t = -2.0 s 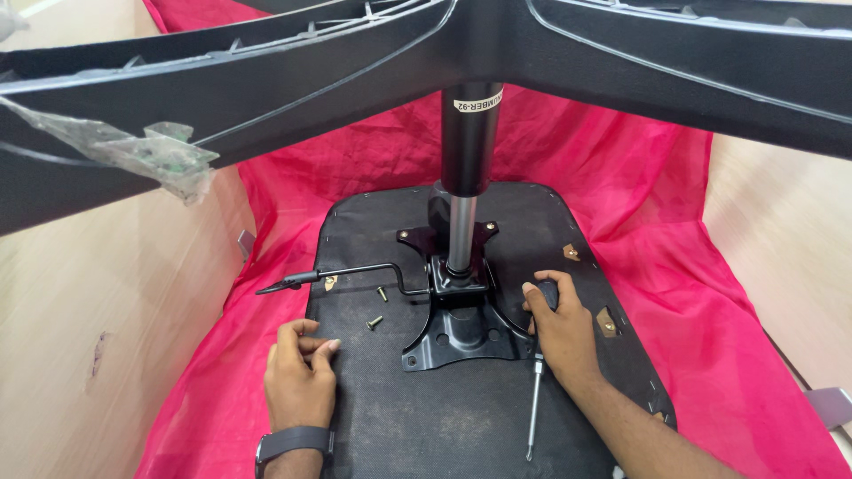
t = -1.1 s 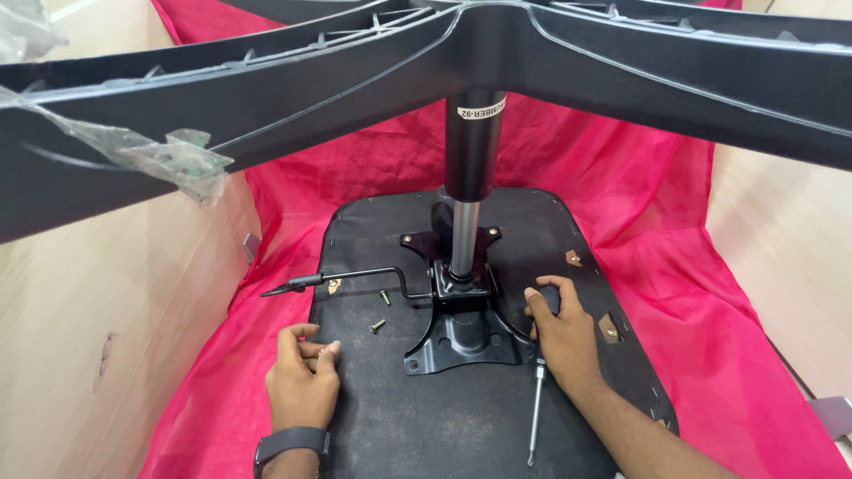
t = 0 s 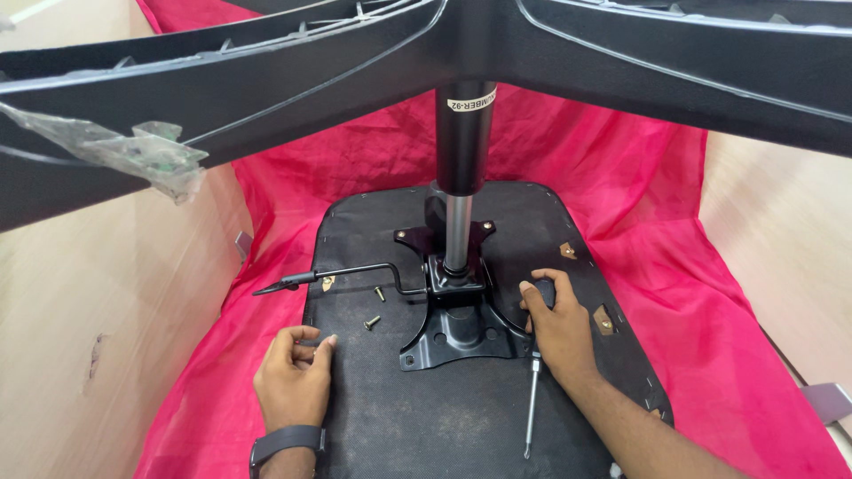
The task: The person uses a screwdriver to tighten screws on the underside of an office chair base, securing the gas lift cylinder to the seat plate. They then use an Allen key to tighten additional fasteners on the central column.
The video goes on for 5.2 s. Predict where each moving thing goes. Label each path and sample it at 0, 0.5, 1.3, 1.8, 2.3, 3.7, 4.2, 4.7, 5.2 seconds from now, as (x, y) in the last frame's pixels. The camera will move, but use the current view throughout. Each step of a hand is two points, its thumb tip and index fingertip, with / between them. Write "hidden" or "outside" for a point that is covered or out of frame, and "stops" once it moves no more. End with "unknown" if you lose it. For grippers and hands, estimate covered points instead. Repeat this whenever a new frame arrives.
long metal bolt: hidden (319, 351) (317, 350) (318, 352) hidden hidden (358, 317) (365, 309) hidden
left hand: (330, 343)/(314, 338) (328, 352)/(322, 336) (329, 345)/(310, 329) (336, 343)/(306, 340) (326, 349)/(311, 339) (322, 338)/(298, 340) (382, 324)/(352, 300) (378, 314)/(367, 299) (403, 321)/(393, 291)

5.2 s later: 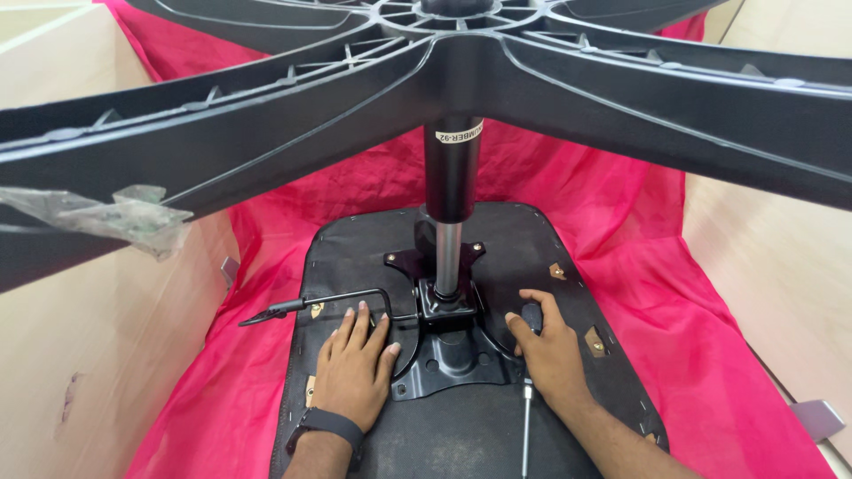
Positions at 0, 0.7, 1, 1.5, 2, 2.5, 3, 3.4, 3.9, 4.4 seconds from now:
black-handled screwdriver: (528, 383) (526, 382) (524, 383) (515, 398) (515, 396) (517, 399) (516, 396) (523, 396) (536, 398) (547, 416)
left hand: (392, 349)/(382, 317) (410, 372)/(408, 340) (407, 368)/(407, 338) (409, 369)/(408, 349) (396, 372)/(387, 370) (393, 360)/(384, 366) (396, 365)/(391, 361) (401, 365)/(396, 363) (413, 381)/(403, 367) (402, 377)/(390, 369)
right hand: (509, 316)/(519, 297) (508, 316)/(518, 300) (508, 315)/(518, 299) (485, 342)/(489, 312) (486, 342)/(496, 311) (489, 347)/(497, 315) (493, 351)/(499, 313) (498, 351)/(501, 316) (501, 351)/(508, 320) (519, 345)/(510, 329)

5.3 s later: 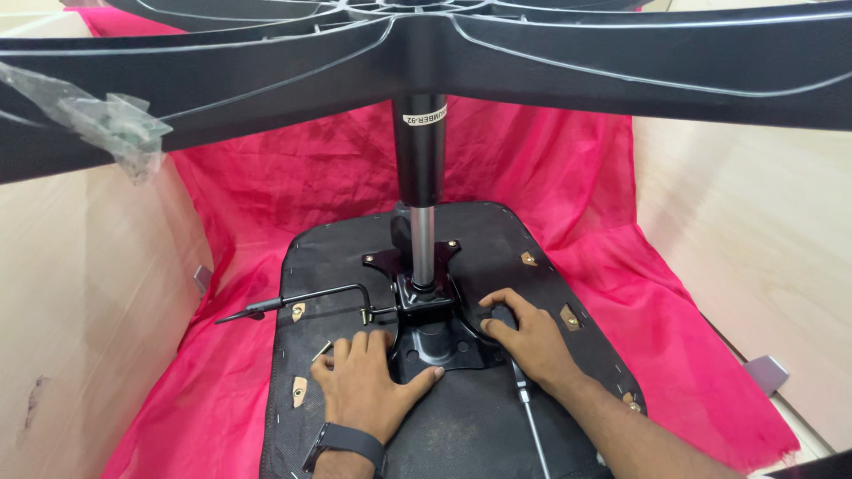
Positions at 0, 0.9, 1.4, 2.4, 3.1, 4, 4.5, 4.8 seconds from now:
black-handled screwdriver: (520, 385) (514, 383) (499, 351) (511, 221) (481, 216) (471, 209) stops
left hand: (440, 373)/(387, 337) (444, 368)/(388, 344) (449, 371)/(388, 344) (479, 348)/(474, 309) (474, 352)/(473, 316) (473, 351)/(469, 323) (436, 319)/(419, 291) (439, 319)/(411, 279)
right hand: (486, 324)/(487, 306) (493, 315)/(506, 292) (494, 300)/(528, 268) (513, 202)/(542, 186) (477, 203)/(503, 186) (481, 186)/(482, 162) (485, 198)/(498, 161) (474, 191)/(481, 172)

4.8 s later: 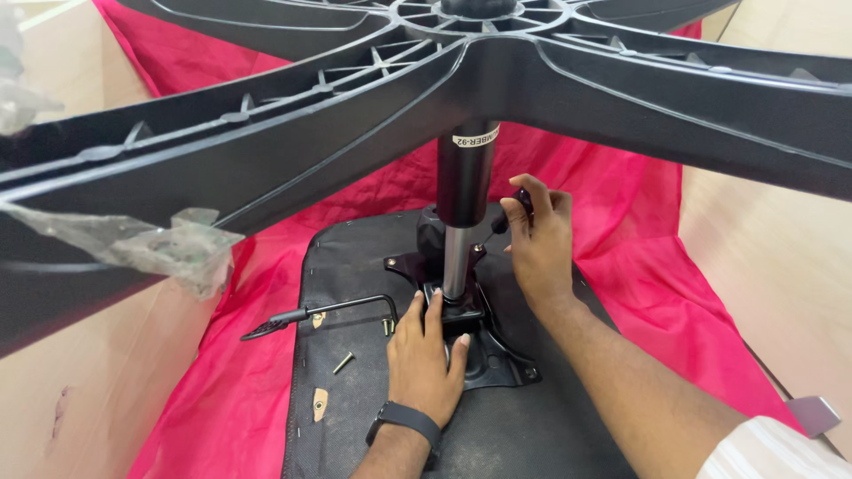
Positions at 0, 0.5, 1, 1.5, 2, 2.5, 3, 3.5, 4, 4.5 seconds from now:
left hand: (462, 339)/(433, 294) (458, 346)/(436, 295) (457, 348)/(436, 296) (457, 349)/(436, 297) (454, 351)/(436, 298) stops
right hand: (508, 205)/(516, 183) (501, 186)/(509, 169) (515, 188)/(519, 173) (515, 182)/(510, 163) (518, 184)/(513, 163) (518, 179)/(510, 161) (516, 175)/(507, 161) (514, 181)/(508, 161) (505, 182)/(508, 162) (505, 183)/(507, 165)

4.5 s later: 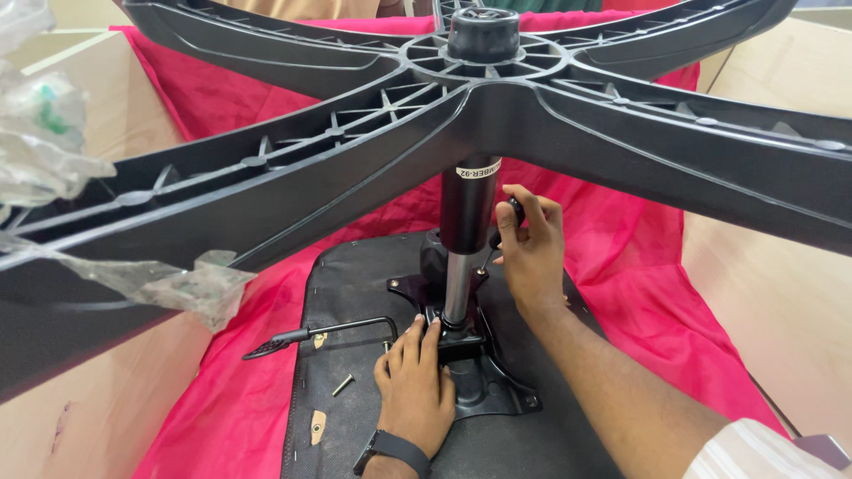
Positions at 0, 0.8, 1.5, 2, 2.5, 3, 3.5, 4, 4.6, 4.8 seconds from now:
right hand: (503, 208)/(506, 191) (515, 226)/(520, 198) (488, 230)/(487, 209) (513, 220)/(518, 197) (505, 216)/(506, 195) (511, 209)/(513, 184) (509, 217)/(506, 198) (519, 220)/(516, 197) (509, 223)/(519, 202) (516, 225)/(508, 193)

